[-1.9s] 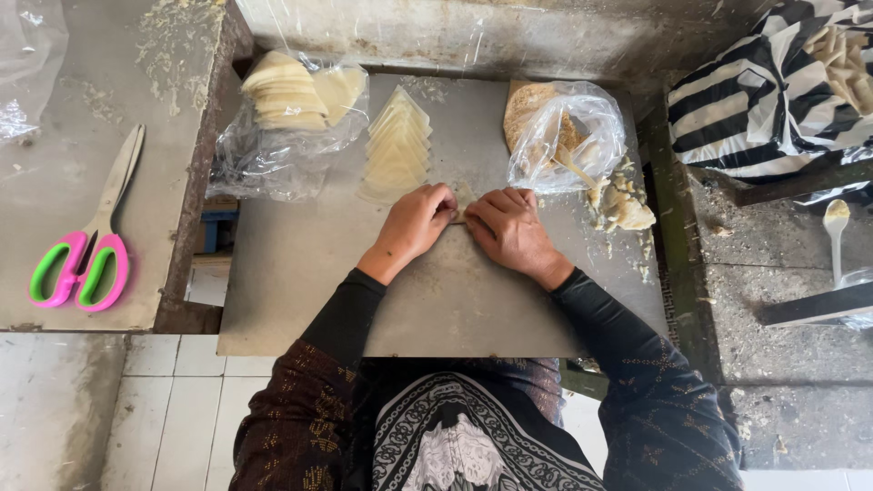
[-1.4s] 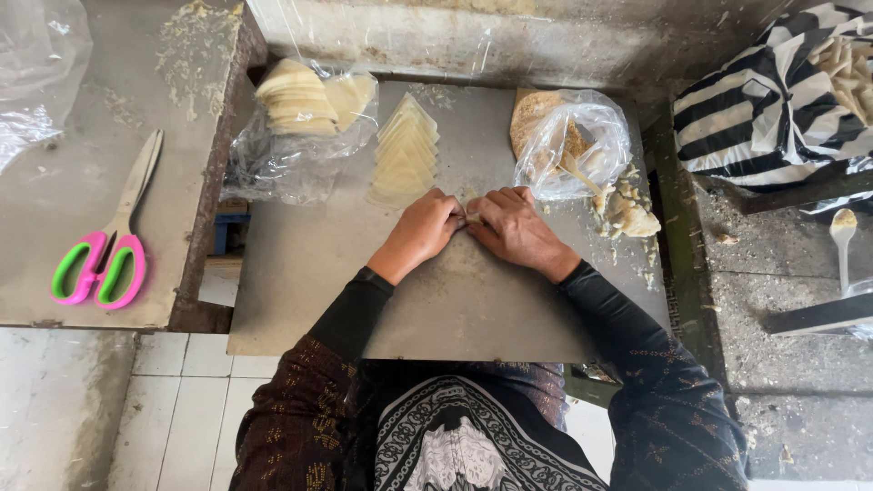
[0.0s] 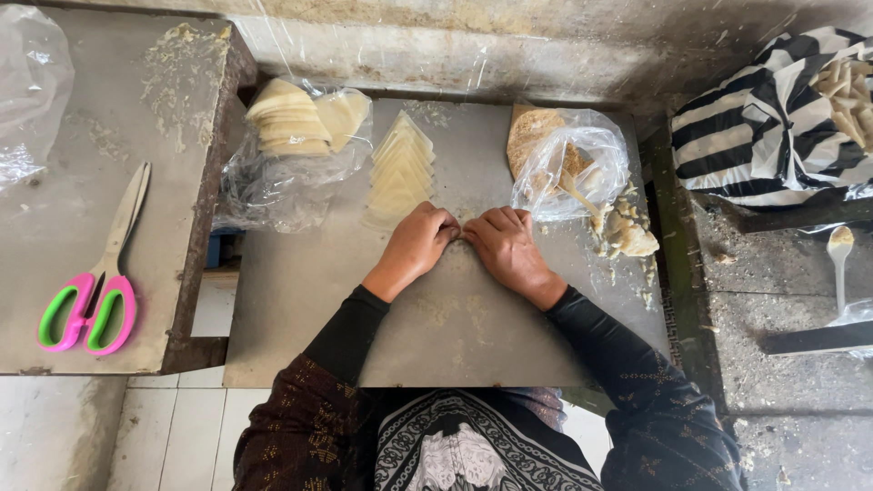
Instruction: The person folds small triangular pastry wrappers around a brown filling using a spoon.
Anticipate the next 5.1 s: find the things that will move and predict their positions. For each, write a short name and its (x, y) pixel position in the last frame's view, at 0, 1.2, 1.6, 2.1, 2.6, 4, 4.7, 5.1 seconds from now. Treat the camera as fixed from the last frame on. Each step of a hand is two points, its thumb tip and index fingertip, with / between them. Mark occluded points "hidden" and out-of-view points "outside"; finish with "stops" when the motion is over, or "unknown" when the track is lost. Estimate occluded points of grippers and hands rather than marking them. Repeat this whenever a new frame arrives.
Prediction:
triangular pastry wrapper: (461, 232) (462, 224) (464, 219) (462, 202) (474, 199) hidden hidden hidden
triangular pastry wrapper: hidden hidden hidden hidden hidden (396, 184) (471, 207) (471, 219)
left hand: (455, 231)/(452, 228) (456, 220)/(448, 214) (457, 219)/(452, 216) (382, 204)/(365, 203) (376, 222)/(360, 215) (390, 190)/(383, 181) (443, 209)/(442, 211) (456, 221)/(448, 218)
right hand: (467, 235)/(468, 228) (471, 227)/(472, 217) (482, 228)/(474, 215) (488, 211)/(471, 188) (481, 206)/(486, 199) (402, 197)/(405, 191) (477, 239)/(470, 226) (461, 254)/(465, 237)

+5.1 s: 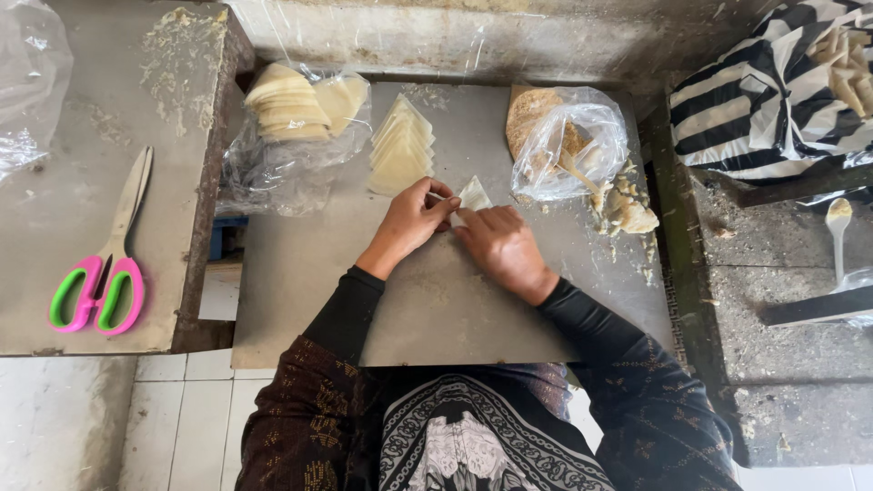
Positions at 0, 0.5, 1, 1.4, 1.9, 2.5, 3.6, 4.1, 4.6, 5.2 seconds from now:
small plastic spoon: (578, 173) (579, 167) (573, 163) (579, 164) (579, 200) (491, 203) (579, 201) (572, 163) (571, 177) (571, 177)
right hand: (463, 234)/(466, 217) (582, 175)/(591, 174) (571, 176)/(577, 179) (588, 168)/(591, 170) (601, 210)/(597, 206) (508, 209)/(505, 203) (597, 202)/(594, 201) (563, 176)/(560, 170) (496, 224)/(491, 215) (474, 220)/(470, 207)

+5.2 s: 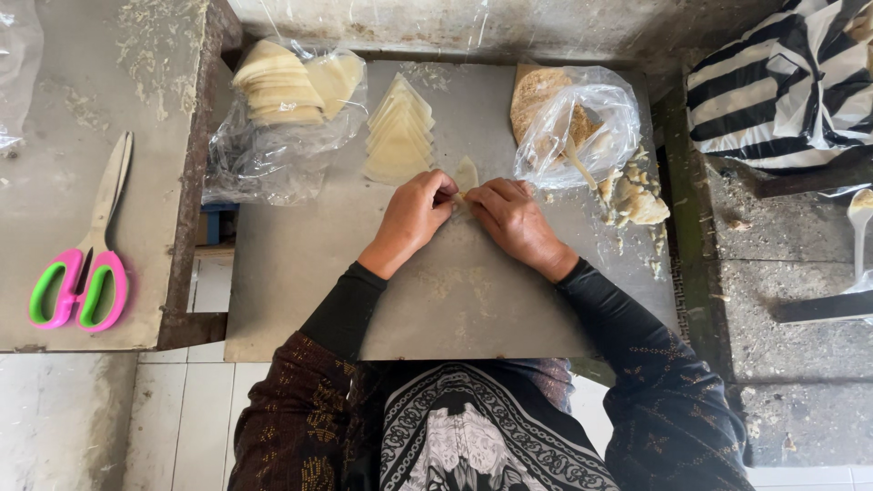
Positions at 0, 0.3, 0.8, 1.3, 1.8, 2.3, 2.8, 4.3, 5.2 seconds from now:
left hand: (453, 202)/(450, 190) (454, 203)/(452, 194) (458, 216)/(457, 200) (459, 217)/(455, 202) (452, 206)/(458, 197) (454, 200)/(452, 191) (460, 205)/(455, 201) (459, 190)/(452, 185) (449, 174)/(447, 168)
right hand: (475, 208)/(470, 195) (474, 209)/(470, 197) (478, 212)/(472, 197) (479, 203)/(473, 192) (478, 210)/(471, 201) (474, 212)/(470, 200) (471, 209)/(471, 198) (470, 200)/(471, 194) (461, 208)/(468, 168)

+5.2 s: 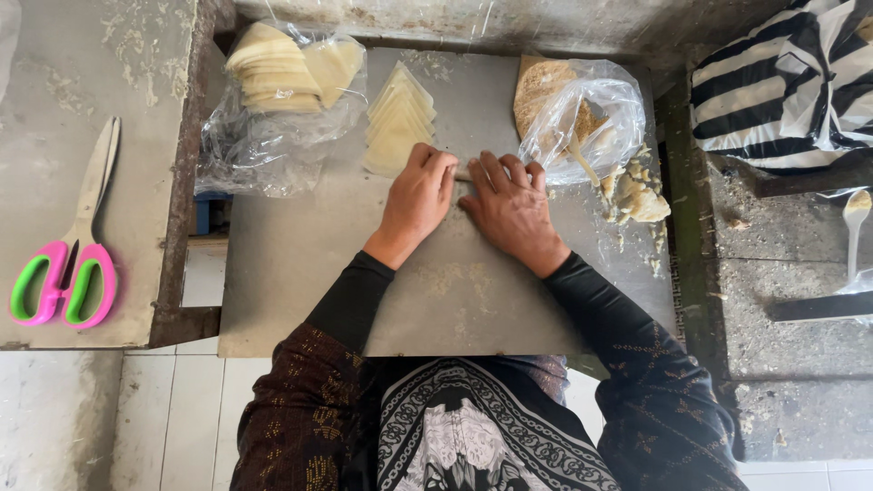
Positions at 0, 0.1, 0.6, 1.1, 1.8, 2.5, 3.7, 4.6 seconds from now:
triangular pastry wrapper: (462, 175) (463, 171) (467, 156) (509, 132) hidden hidden hidden hidden
triangular pastry wrapper: hidden hidden hidden hidden hidden (443, 118) (468, 181) (465, 185)
small plastic spoon: (582, 160) (582, 160) (582, 160) (582, 160) (582, 160) (582, 160) (570, 144) (591, 139)
left hand: (453, 168)/(451, 162) (443, 160)/(445, 155) (385, 146)/(378, 145) (381, 159)/(355, 151) (389, 146)/(376, 149) (384, 128)/(381, 126) (443, 177)/(438, 174) (443, 181)/(436, 177)
right hand: (464, 203)/(473, 162) (458, 196)/(472, 148) (470, 171)/(474, 133) (524, 152)/(529, 136) (660, 101)/(651, 90) (450, 105)/(451, 103) (575, 154)/(591, 147) (599, 141)/(596, 147)

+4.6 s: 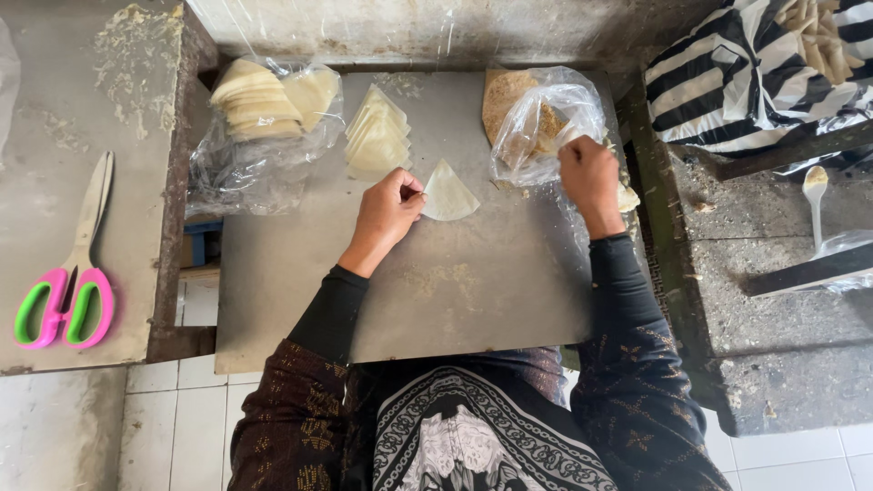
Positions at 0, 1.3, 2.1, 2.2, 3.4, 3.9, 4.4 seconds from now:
small plastic spoon: (562, 145) (471, 196) (536, 175) (564, 167) (549, 161) stops
left hand: (424, 194)/(417, 191) (422, 195)/(416, 189) (420, 189)/(416, 186) (421, 189)/(416, 186) (431, 203)/(424, 191) (431, 207)/(430, 196) (436, 218)/(435, 203)
right hand: (569, 147)/(568, 152) (485, 199)/(482, 192) (557, 175)/(555, 176) (591, 165)/(586, 169) (461, 207)/(456, 197) (451, 210)/(447, 200) (459, 217)/(448, 204)

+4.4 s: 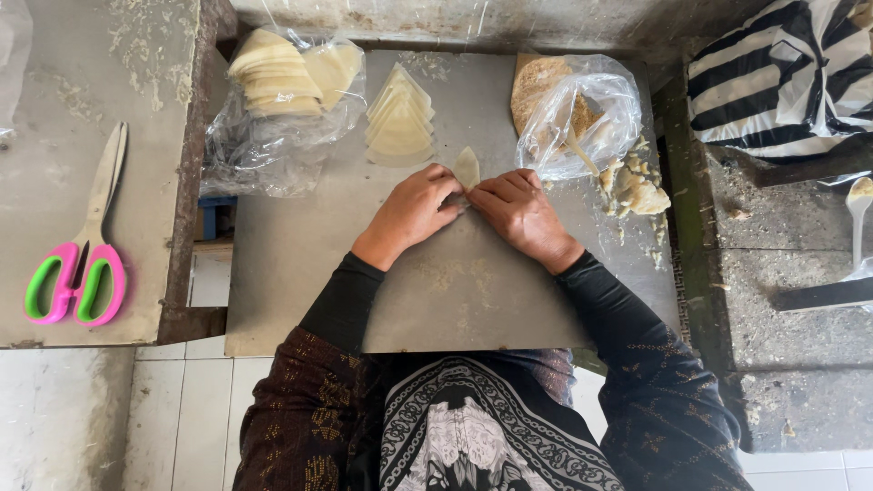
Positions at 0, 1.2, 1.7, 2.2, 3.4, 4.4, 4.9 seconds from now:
triangular pastry wrapper: (465, 179) (464, 184) (464, 188) (462, 193) (458, 183) (461, 159) (498, 130)
left hand: (456, 207)/(457, 192) (455, 192)/(454, 181) (459, 207)/(454, 195) (458, 196)/(451, 190) (451, 179)/(445, 179) (378, 148)/(365, 147) (379, 153)/(362, 150)
right hand: (481, 207)/(471, 193) (476, 194)/(473, 181) (470, 205)/(471, 193) (468, 204)/(470, 194) (470, 185)/(467, 177) (485, 164)/(471, 142) (517, 145)/(519, 130)

